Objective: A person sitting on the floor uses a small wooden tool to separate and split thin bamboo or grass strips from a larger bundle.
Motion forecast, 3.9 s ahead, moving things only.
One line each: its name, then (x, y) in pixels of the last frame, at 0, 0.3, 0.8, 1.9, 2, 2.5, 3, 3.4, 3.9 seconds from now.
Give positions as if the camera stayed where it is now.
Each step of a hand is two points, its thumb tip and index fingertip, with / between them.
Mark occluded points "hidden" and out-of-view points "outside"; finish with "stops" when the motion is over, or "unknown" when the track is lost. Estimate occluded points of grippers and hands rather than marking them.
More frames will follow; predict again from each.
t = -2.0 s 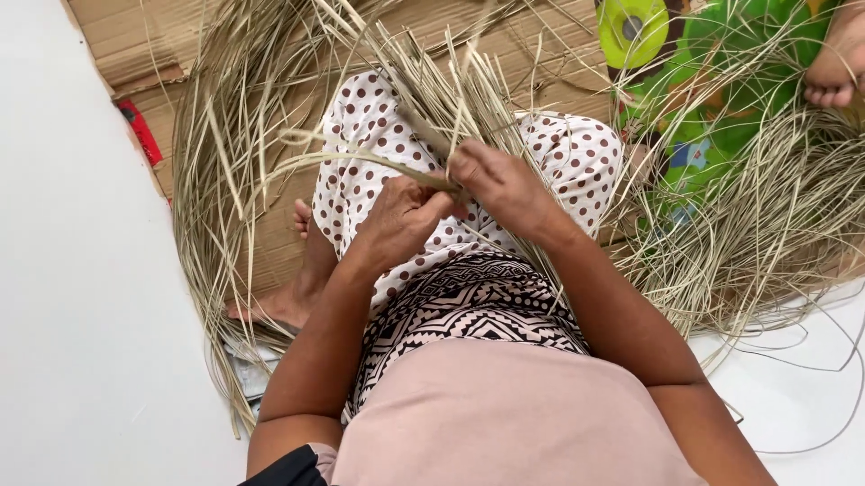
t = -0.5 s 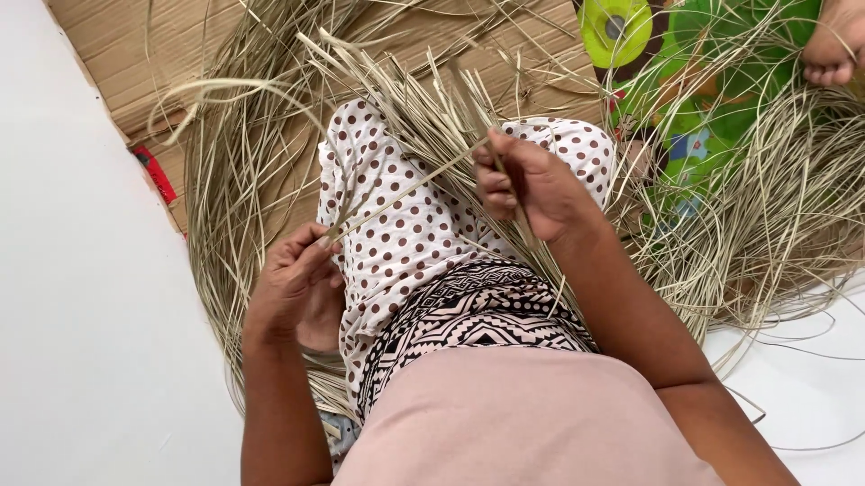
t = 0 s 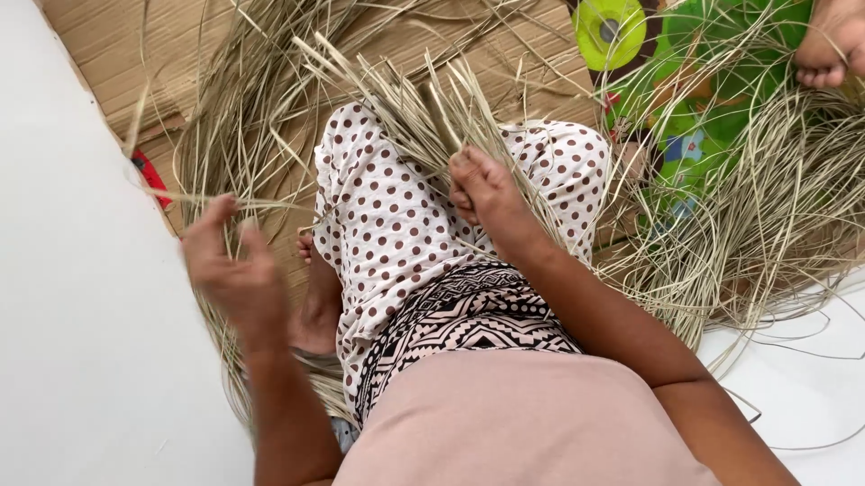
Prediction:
flat wooden scraping tool: (454, 146) (419, 157) (489, 176) (436, 153) (464, 157) (443, 146) (485, 144) (422, 156) (462, 169)
few thin pale grass strips: (277, 204) (425, 191) (401, 175) (433, 185) (422, 184) (409, 189) (373, 186) (423, 185) (290, 173)
left hand: (246, 222)/(230, 195) (419, 193)/(430, 189) (333, 198)/(342, 199) (426, 194)/(437, 195) (406, 198)/(414, 200) (420, 199)/(417, 171) (306, 220)/(316, 220) (418, 192)/(424, 194) (317, 212)/(315, 209)
right hand: (456, 155)/(457, 177) (432, 175)/(433, 200) (481, 140)/(476, 169) (442, 169)/(442, 189) (462, 159)/(459, 178) (451, 169)/(442, 180) (487, 134)/(484, 163) (432, 173)/(438, 195) (462, 152)/(461, 181)

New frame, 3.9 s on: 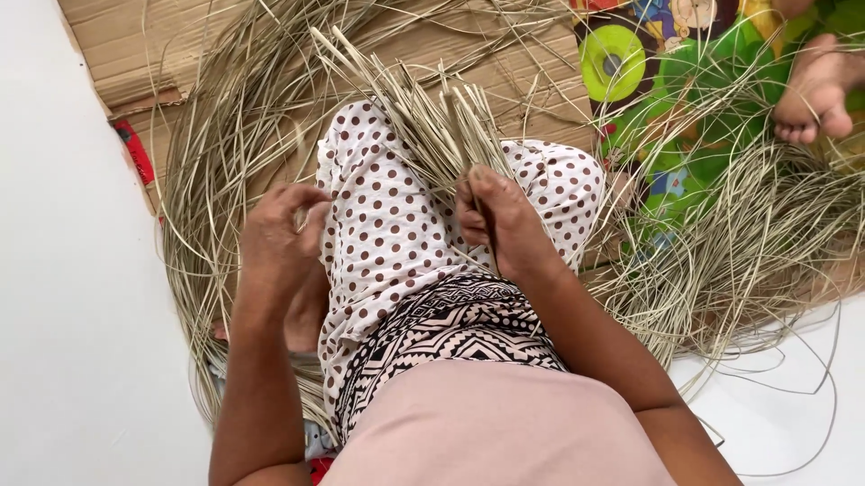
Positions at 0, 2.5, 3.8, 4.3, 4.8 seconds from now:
flat wooden scraping tool: (473, 182) (281, 221) (472, 72) (668, 124) (850, 172)
few long pale grass strips: hidden hidden (403, 146) (572, 155) (496, 183)
left hand: (323, 210)/(321, 207) (282, 235)/(286, 242) (379, 218)/(387, 202) (242, 165)/(258, 172) (461, 196)/(477, 184)
right hand: (475, 166)/(470, 194) (749, 78)/(725, 96) (425, 73)/(423, 65) unknown

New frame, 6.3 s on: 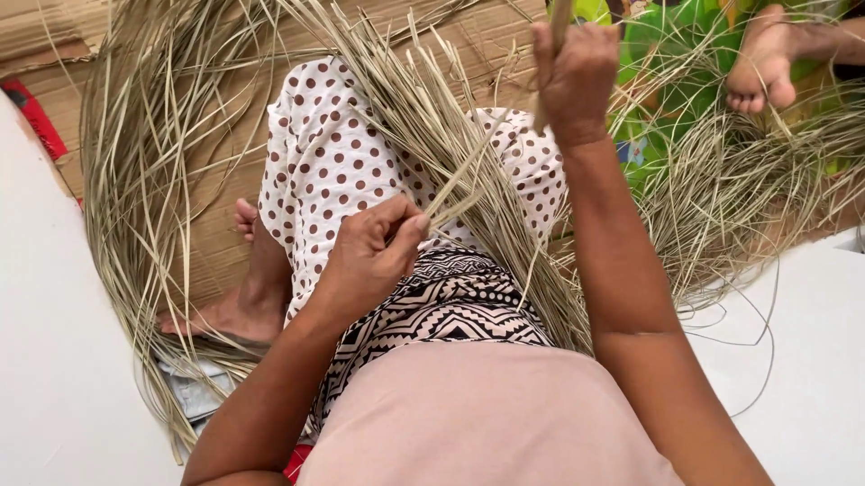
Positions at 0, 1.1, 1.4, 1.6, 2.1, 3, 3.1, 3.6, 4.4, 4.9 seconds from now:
flat wooden scraping tool: (553, 51) (456, 157) (451, 151) (526, 76) (613, 65) (430, 135) (442, 111) (586, 47) (443, 225) (448, 162)
few long pale grass strips: (476, 165) (435, 175) (437, 180) (488, 153) (510, 151) (433, 179) (438, 173) (497, 163) (425, 205) (429, 183)
left hand: (426, 224)/(425, 243) (436, 180)/(443, 199) (446, 183)/(452, 202) (455, 212)/(455, 229) (413, 227)/(424, 214) (417, 196)/(423, 210) (422, 205)/(418, 222) (425, 249)/(421, 267) (422, 201)/(421, 214) (430, 197)/(434, 207)
right hand: (539, 25)/(547, 59) (432, 158)/(449, 178) (432, 150)/(453, 170) (507, 77)/(515, 107) (603, 47)/(594, 61) (412, 138)/(441, 164) (423, 121)/(447, 145) (581, 16)/(586, 54) (414, 200)/(430, 197) (421, 165)/(450, 190)

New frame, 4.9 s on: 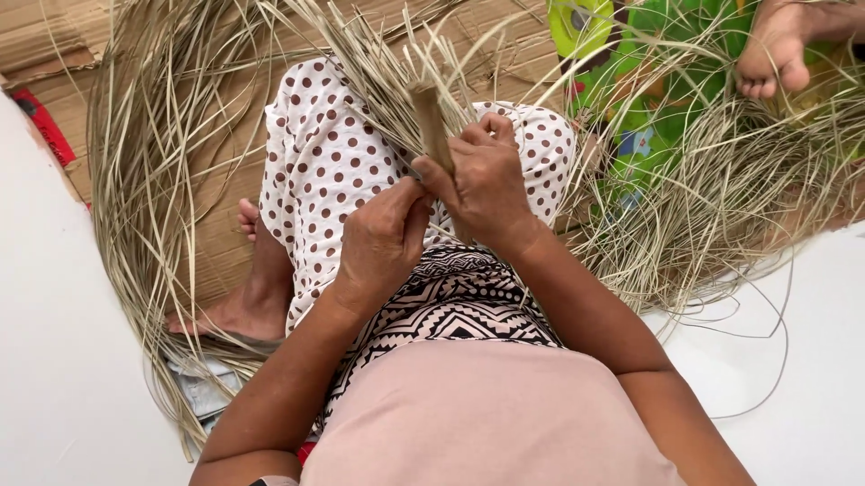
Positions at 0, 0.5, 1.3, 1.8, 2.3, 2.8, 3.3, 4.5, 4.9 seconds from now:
flat wooden scraping tool: (441, 159) (573, 59) (449, 213) (380, 172) (427, 142) (427, 115) (545, 44) (479, 95) (504, 88)
few long pale grass strips: (423, 181) (483, 164) (415, 201) (385, 199) (381, 179) (414, 163) (449, 153) (415, 146) (467, 141)
left hand: (424, 195)/(428, 205) (415, 245)/(416, 261) (383, 221)/(390, 235) (378, 208)/(379, 217) (385, 195)/(375, 169) (410, 191)/(407, 212) (389, 234)/(393, 246) (331, 169)/(283, 112) (453, 159)/(456, 172)
right hand: (412, 164)/(446, 187) (564, 33)/(565, 67) (416, 205)/(417, 174) (361, 191)/(402, 201) (402, 127)/(427, 175) (405, 115)/(411, 67) (534, 10)/(546, 45) (459, 79)/(471, 124) (490, 81)/(473, 114)

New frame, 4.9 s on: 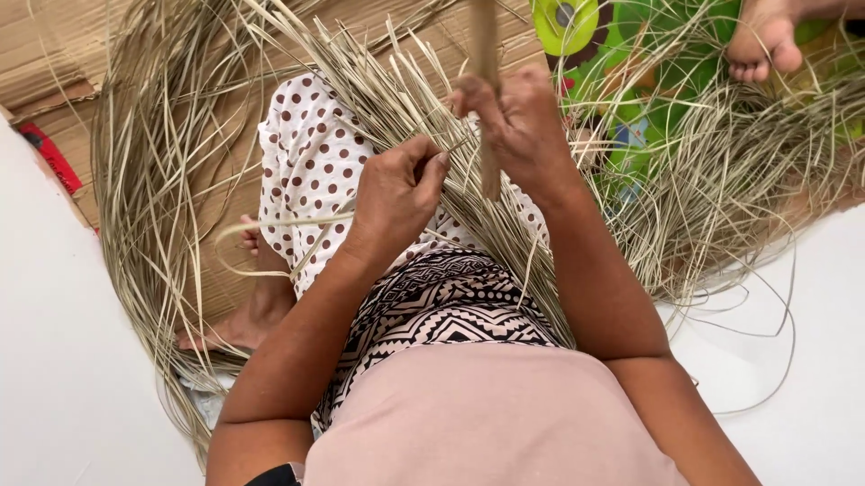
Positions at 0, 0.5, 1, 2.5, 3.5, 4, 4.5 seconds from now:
flat wooden scraping tool: (487, 92) (462, 121) (463, 124) (451, 136) (413, 141) (413, 137) (539, 38)
few long pale grass strips: (454, 146) (449, 162) (446, 165) (450, 166) (407, 173) (406, 168) (459, 148)
left hand: (442, 163)/(446, 176) (441, 169)/(443, 167) (440, 164)/(439, 176) (441, 171)/(448, 179) (418, 188)/(426, 194) (414, 182)/(422, 189) (409, 215)/(414, 231)
right hand: (471, 85)/(459, 118) (442, 124)/(476, 159) (444, 133)/(465, 155) (432, 144)/(453, 170) (395, 146)/(416, 163) (397, 150)/(418, 169) (523, 8)/(536, 44)

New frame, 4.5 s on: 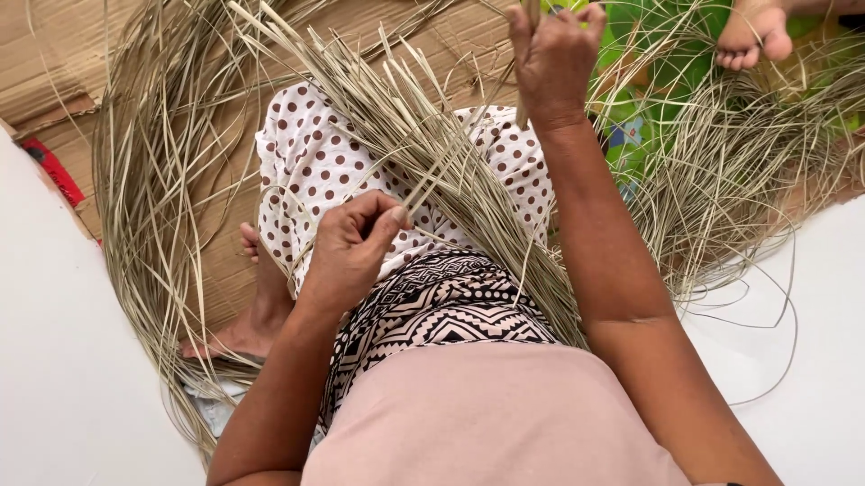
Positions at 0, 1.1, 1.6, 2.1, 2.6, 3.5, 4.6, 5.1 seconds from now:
flat wooden scraping tool: (527, 38) (432, 150) (425, 126) (422, 134) (482, 116) (419, 146) (432, 124) (461, 85)
few long pale grass strips: (451, 149) (411, 180) (367, 168) (429, 168) (416, 144) (397, 162) (415, 153) (412, 161)
left hand: (403, 216)/(409, 231) (375, 201)/(383, 216) (305, 180)/(288, 139) (426, 173)/(432, 188) (357, 183)/(368, 199) (410, 183)/(411, 198) (428, 173)/(425, 179) (357, 221)/(363, 233)
right hand: (510, 9)/(525, 45) (429, 123)/(437, 168) (437, 116)/(423, 154) (437, 132)/(428, 176) (488, 90)/(475, 137) (396, 151)/(423, 163) (412, 143)/(442, 171) (440, 92)/(473, 123)

